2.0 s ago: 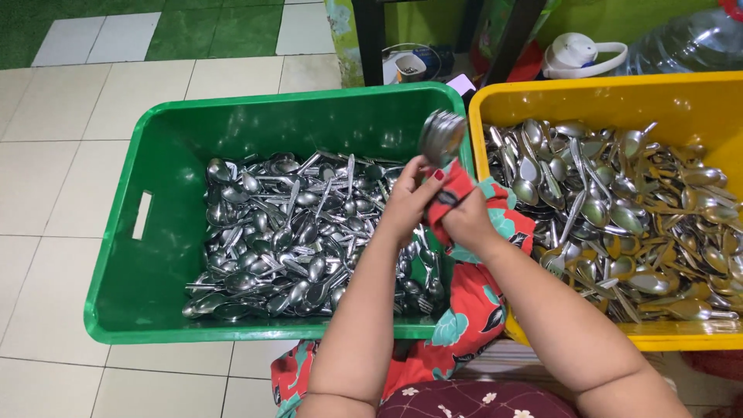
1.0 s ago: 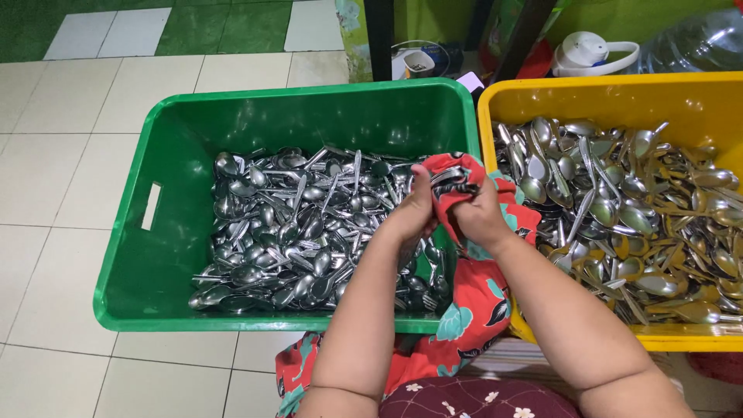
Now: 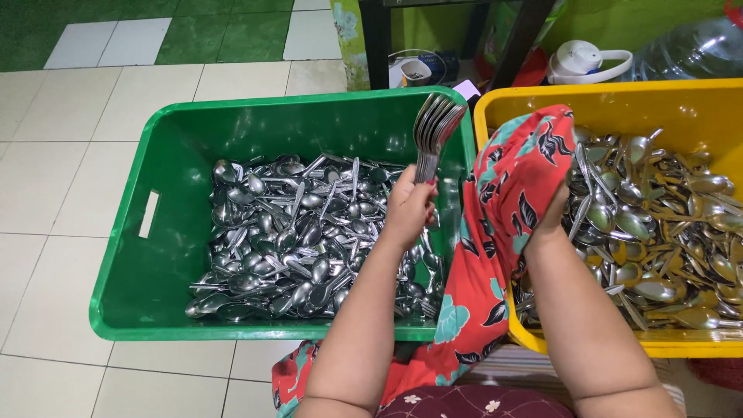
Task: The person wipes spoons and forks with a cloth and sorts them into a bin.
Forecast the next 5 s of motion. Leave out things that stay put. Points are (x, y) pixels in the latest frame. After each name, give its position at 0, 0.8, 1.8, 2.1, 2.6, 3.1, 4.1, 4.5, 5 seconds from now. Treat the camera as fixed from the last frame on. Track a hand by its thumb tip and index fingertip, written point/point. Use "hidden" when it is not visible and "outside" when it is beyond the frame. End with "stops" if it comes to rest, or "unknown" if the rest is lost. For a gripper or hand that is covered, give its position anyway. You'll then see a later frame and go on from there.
red floral cloth: (493, 226) (484, 248) (486, 251) (487, 251) (479, 258) (476, 261) (478, 258) (481, 252) (484, 254)
bunch of steel spoons: (433, 142) (455, 152) (446, 153) (444, 151) (431, 148) (425, 144) (420, 144) (417, 144) (470, 178)
steel spoon: hidden hidden hidden (498, 174) (503, 140) (495, 140) (520, 115) (567, 90) hidden
left hand: (431, 181)/(433, 180) (470, 202)/(460, 203) (467, 198)/(456, 196) (466, 199)/(455, 193) (460, 189)/(450, 184) (455, 182)/(446, 187) (466, 194)/(436, 189) (430, 185)/(431, 180) (465, 207)/(472, 206)
right hand: (509, 169)/(507, 151) (501, 162)/(503, 146) (511, 155)/(524, 134) (534, 143)/(533, 133) (493, 159)/(491, 150) (475, 167)/(471, 157) (487, 168)/(484, 148) (505, 152)/(509, 142) (492, 175)/(485, 159)

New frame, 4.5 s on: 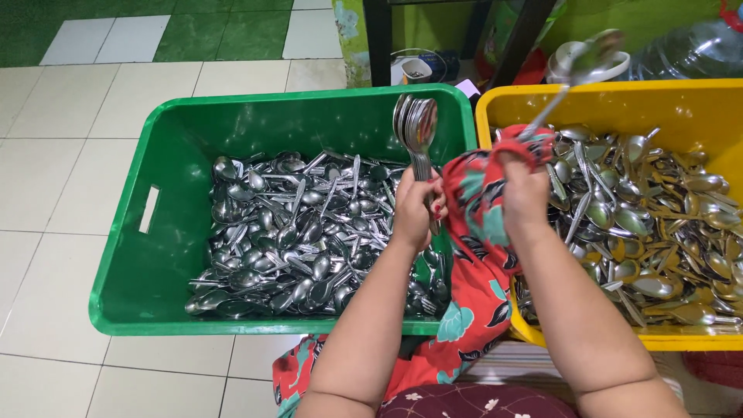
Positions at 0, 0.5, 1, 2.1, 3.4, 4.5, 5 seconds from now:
bunch of steel spoons: (418, 142) (471, 175) (471, 198) (453, 148) (439, 147) (423, 145) (409, 141)
steel spoon: hidden hidden hidden hidden (495, 154) (547, 111) (605, 106)
left hand: (431, 182)/(432, 177) (466, 204)/(472, 204) (468, 201)/(471, 217) (467, 197)/(455, 200) (464, 190)/(454, 193) (469, 196)/(438, 191) (421, 181)/(426, 179)
right hand: (505, 150)/(509, 140) (493, 172)/(486, 156) (498, 152)/(508, 136) (497, 160)/(507, 140) (523, 142)/(523, 132) (502, 167)/(498, 144) (525, 147)/(530, 136)

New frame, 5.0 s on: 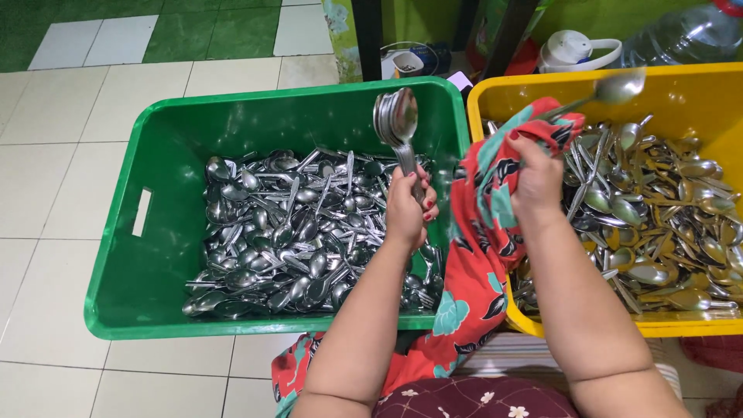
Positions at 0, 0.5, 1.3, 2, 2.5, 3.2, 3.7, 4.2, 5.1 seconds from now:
red floral cloth: (482, 238) (479, 246) (478, 249) (513, 230) (490, 237) (495, 244) (494, 239) (483, 245) (482, 249)
bunch of steel spoons: (401, 136) (430, 137) (432, 138) (425, 133) (436, 140) (446, 144) (438, 142) (417, 143) (406, 139)
steel spoon: hidden hidden hidden hidden (473, 147) (477, 175) (481, 164) (475, 128) (509, 85)
left hand: (414, 176)/(419, 174) (466, 199)/(445, 177) (467, 199)/(449, 181) (428, 178)/(440, 169) (446, 187)/(446, 183) (461, 195)/(452, 195) (461, 189)/(453, 189) (446, 182)/(440, 183) (446, 179)/(430, 178)
right hand: (517, 139)/(521, 127) (475, 185)/(464, 159) (504, 142)/(502, 128) (618, 118)/(616, 119) (534, 131)/(504, 118) (509, 134)/(507, 134) (545, 134)/(523, 124) (466, 162)/(454, 161) (474, 158)/(457, 153)

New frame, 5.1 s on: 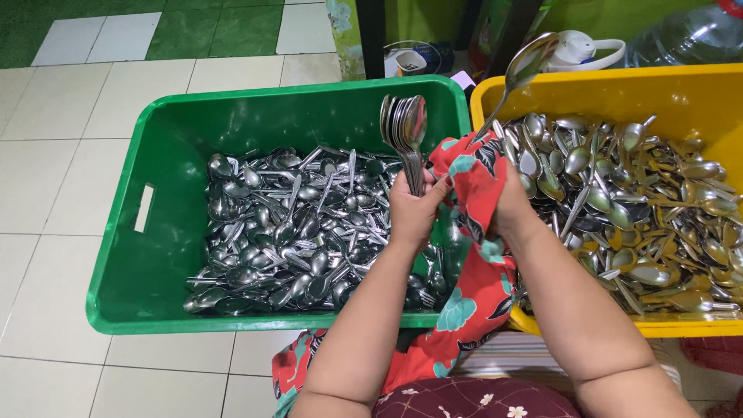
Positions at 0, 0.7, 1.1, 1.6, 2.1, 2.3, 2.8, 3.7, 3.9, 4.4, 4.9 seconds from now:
red floral cloth: (483, 250) (494, 229) (491, 235) (490, 238) (491, 238) (485, 237) (482, 242) (481, 241) (483, 237) (490, 228) (489, 228)
bunch of steel spoons: (407, 139) (443, 137) (436, 138) (442, 139) (434, 139) (426, 139) (421, 139) (402, 140) (411, 138) (451, 137) (431, 135)
steel spoon: hidden (479, 140) hidden hidden hidden (492, 126) (482, 128) (515, 101) (536, 74) hidden hidden
left hand: (448, 180)/(431, 179) (455, 184)/(453, 182) (457, 186)/(449, 184) (462, 190)/(453, 189) (461, 185)/(453, 187) (459, 182)/(452, 186) (454, 184)/(442, 183) (448, 178)/(427, 182) (421, 176)/(432, 172) (455, 183)/(465, 178) (449, 179)/(446, 177)
right hand: (475, 159)/(458, 154) (533, 124)/(517, 117) (515, 136)/(492, 126) (501, 135)/(501, 122) (551, 137)/(523, 127) (527, 134)/(490, 131) (473, 152)/(460, 155) (476, 157)/(460, 144) (497, 145)/(479, 137) (537, 116)/(514, 107) (503, 141)/(492, 116)

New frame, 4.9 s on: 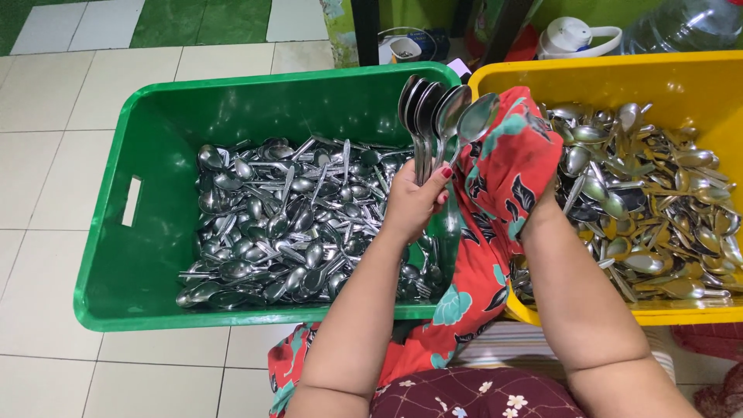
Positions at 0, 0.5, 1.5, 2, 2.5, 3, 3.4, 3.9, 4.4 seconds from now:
red floral cloth: (488, 221) (483, 231) (484, 231) (483, 231) (478, 242) (482, 235) (478, 241) (483, 231) (480, 237)
bunch of steel spoons: (428, 125) (436, 128) (441, 135) (433, 131) (413, 130) (424, 131) (405, 132) (418, 124) (432, 131)
steel spoon: (469, 132) (468, 148) (465, 176) (478, 152) (473, 121) (524, 123) (498, 84) (562, 114) hidden
left hand: (447, 170)/(444, 168) (455, 175)/(451, 174) (459, 183)/(452, 182) (457, 177)/(454, 175) (443, 166)/(442, 167) (458, 181)/(437, 180) (450, 172)/(428, 177) (429, 167)/(438, 162) (447, 173)/(448, 175)
right hand: (503, 131)/(491, 105) (465, 153)/(475, 119) (486, 140)/(493, 117) (522, 120)/(512, 117) (460, 156)/(456, 148) (535, 113)/(504, 112) (461, 160)/(456, 144) (521, 121)/(519, 115) (472, 154)/(483, 134)

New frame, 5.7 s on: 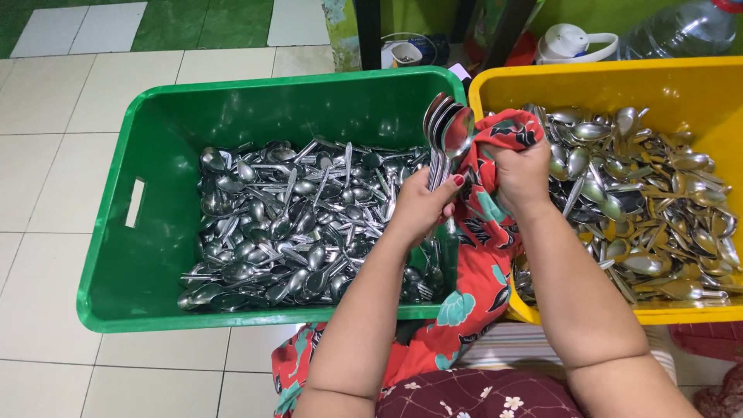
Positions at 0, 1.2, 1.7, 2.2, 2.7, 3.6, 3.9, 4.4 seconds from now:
bunch of steel spoons: (445, 139) (420, 131) (426, 132) (400, 132) (423, 126) (426, 136) stops
steel spoon: hidden (479, 121) (523, 123) (499, 81) hidden hidden hidden hidden
left hand: (460, 179)/(454, 183) (442, 166)/(445, 169) (461, 181)/(436, 181) (450, 170)/(424, 177) (433, 165)/(443, 155) (416, 162)/(413, 156) (423, 164)/(421, 160) (425, 164)/(420, 161)
right hand: (484, 143)/(492, 125) (463, 159)/(456, 149) (524, 120)/(497, 115) (458, 163)/(453, 143) (509, 132)/(515, 120) (496, 151)/(503, 124) stops

